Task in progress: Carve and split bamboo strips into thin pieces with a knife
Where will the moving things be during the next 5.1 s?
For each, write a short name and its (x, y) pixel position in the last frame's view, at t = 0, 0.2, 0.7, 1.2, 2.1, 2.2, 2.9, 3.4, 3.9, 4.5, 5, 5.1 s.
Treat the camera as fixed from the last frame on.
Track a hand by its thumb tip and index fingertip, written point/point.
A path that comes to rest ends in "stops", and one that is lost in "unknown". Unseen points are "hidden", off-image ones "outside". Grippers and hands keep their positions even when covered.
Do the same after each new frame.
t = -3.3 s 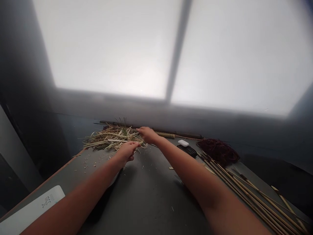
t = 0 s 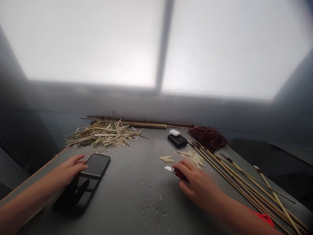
small carving knife with dark red handle: (178, 173) (180, 165) (170, 158) (162, 163) (160, 200) (160, 205) (169, 155) (176, 160) stops
bright red utility knife: (259, 216) (259, 216) (259, 216) (259, 216) (259, 216) (259, 216) (259, 216) (224, 201) (181, 201) (163, 181) stops
short flat bamboo piece: (168, 161) (168, 161) (166, 162) (154, 165) (149, 187) (148, 191) (142, 185) (143, 191) (146, 189) (142, 183) (145, 185) (145, 185)
left hand: (85, 159)/(87, 156) (91, 159)/(88, 163) (93, 156)/(93, 158) (144, 211)/(147, 205) (141, 196)/(147, 190) (142, 200)/(148, 193) (146, 185)/(147, 184) (146, 188)/(145, 188) (149, 182)/(148, 182) (144, 181)/(144, 181) (143, 183)/(145, 183) (143, 183)/(145, 184)
right hand: (184, 180)/(173, 174) (179, 168)/(173, 164) (174, 162)/(172, 164) (164, 166)/(158, 165) (165, 192)/(155, 193) (164, 196)/(153, 198) (173, 161)/(166, 155) (215, 198)/(211, 192) (182, 196)/(175, 199) (155, 182)/(153, 187) (156, 180)/(152, 187) (154, 182)/(151, 188)

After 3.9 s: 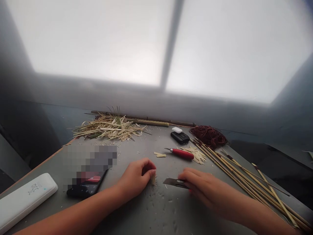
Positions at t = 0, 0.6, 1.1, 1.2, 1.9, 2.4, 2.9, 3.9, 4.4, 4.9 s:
bright red utility knife: (188, 185) (169, 167) (163, 167) (164, 166) (164, 167) (167, 169) (167, 170) stops
short flat bamboo piece: (154, 178) (150, 172) (152, 174) stops
right hand: (188, 185)/(180, 188) (161, 173)/(159, 177) (162, 170)/(158, 176) (160, 172)/(158, 177) (159, 171)/(159, 177) (160, 175)/(161, 184) (159, 177)/(162, 186) (159, 173)/(160, 181) stops

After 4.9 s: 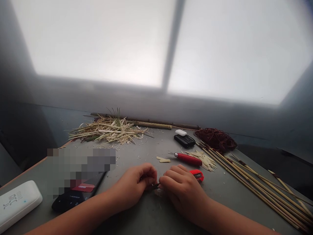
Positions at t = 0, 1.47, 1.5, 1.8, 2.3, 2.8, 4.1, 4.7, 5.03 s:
bright red utility knife: (179, 181) (178, 180) (178, 180) (181, 183) (180, 182) (183, 183) (181, 188) (170, 181) (176, 180)
short flat bamboo piece: (155, 184) (154, 185) (154, 185) (154, 185) (146, 171) (158, 181) hidden (157, 179) (156, 189)
left hand: (154, 181)/(155, 183) (154, 182)/(154, 183) (154, 183)/(154, 183) (154, 183)/(154, 183) (147, 167)/(144, 165) (160, 184)/(151, 179) (152, 202)/(155, 191) (167, 180)/(160, 181) (163, 183)/(156, 183)
right hand: (163, 180)/(165, 191) (164, 179)/(164, 190) (164, 179)/(164, 190) (164, 184)/(163, 194) (163, 184)/(166, 191) (164, 185)/(166, 183) (167, 191)/(166, 196) (172, 181)/(161, 174) (167, 189)/(155, 179)

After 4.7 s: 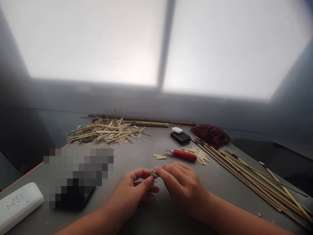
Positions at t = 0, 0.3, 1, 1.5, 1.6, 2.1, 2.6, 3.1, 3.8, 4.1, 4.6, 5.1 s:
short flat bamboo piece: (153, 174) (152, 183) (154, 180) (154, 179) (153, 180) (154, 181) (153, 181) (153, 181) (152, 179) (153, 179) (153, 181) (147, 173)
left hand: (160, 175)/(155, 177) (157, 177)/(152, 178) (161, 183)/(151, 184) (160, 182)/(150, 183) (161, 182)/(151, 183) (161, 183)/(149, 185) (164, 183)/(151, 185) (162, 183)/(151, 183) (161, 180)/(151, 183) (161, 181)/(152, 181) (163, 182)/(152, 184) (154, 172)/(148, 175)
right hand: (166, 176)/(155, 169) (161, 182)/(150, 175) (161, 187)/(152, 175) (160, 187)/(153, 175) (160, 188)/(153, 175) (160, 186)/(152, 179) (161, 182)/(153, 177) (160, 186)/(152, 178) (160, 183)/(154, 172) (160, 186)/(151, 174) (160, 183)/(151, 178) (158, 184)/(151, 166)

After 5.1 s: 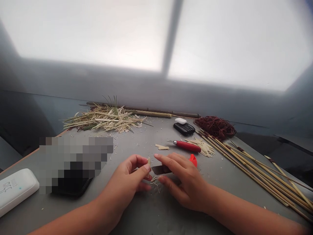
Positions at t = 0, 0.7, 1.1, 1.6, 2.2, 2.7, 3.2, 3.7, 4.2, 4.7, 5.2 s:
bright red utility knife: (172, 167) (174, 169) (175, 168) (174, 169) (174, 171) (176, 169) (174, 170) (174, 170) (173, 171) (174, 169) (178, 174)
short flat bamboo piece: (149, 164) (158, 171) (158, 168) (158, 169) (159, 172) (159, 172) (160, 170) (159, 173) (158, 174) (153, 169) (159, 171)
left hand: (158, 164)/(150, 166) (163, 176)/(157, 178) (162, 172)/(159, 170) (163, 176)/(155, 170) (164, 182)/(156, 175) (166, 182)/(157, 175) (165, 180)/(156, 172) (167, 184)/(155, 178) (167, 184)/(155, 177) (161, 171)/(151, 171) (164, 171)/(158, 173)
right hand: (162, 176)/(154, 157) (161, 179)/(158, 167) (163, 175)/(159, 164) (163, 178)/(159, 167) (164, 183)/(158, 169) (165, 180)/(158, 170) (163, 179)/(158, 165) (165, 181)/(156, 169) (164, 183)/(155, 170) (161, 185)/(156, 163) (165, 172)/(163, 172)

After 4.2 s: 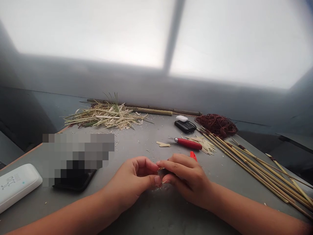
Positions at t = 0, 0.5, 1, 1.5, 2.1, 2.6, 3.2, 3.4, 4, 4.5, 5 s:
bright red utility knife: (175, 168) (176, 166) (180, 171) (180, 172) (176, 167) stops
short flat bamboo piece: (159, 170) (155, 165) (161, 167) (162, 171) (159, 164) (160, 169) (160, 170) (159, 167) (159, 172) stops
left hand: (169, 180)/(157, 174) (163, 167)/(153, 167) (166, 168)/(160, 169) (167, 167)/(160, 177) (167, 168)/(157, 166) (172, 174)/(159, 173) (168, 178)/(158, 174) (166, 173)/(156, 170) (168, 174)/(158, 172) (169, 179)/(159, 176) (170, 177)/(160, 177)
right hand: (165, 180)/(157, 167) (163, 181)/(157, 160) (166, 168)/(164, 168) (168, 169)/(164, 167) (165, 173)/(160, 159) (167, 179)/(160, 165) (167, 176)/(162, 168) (166, 177)/(160, 163) (167, 178)/(158, 168) (168, 178)/(159, 170) (167, 173)/(159, 167)

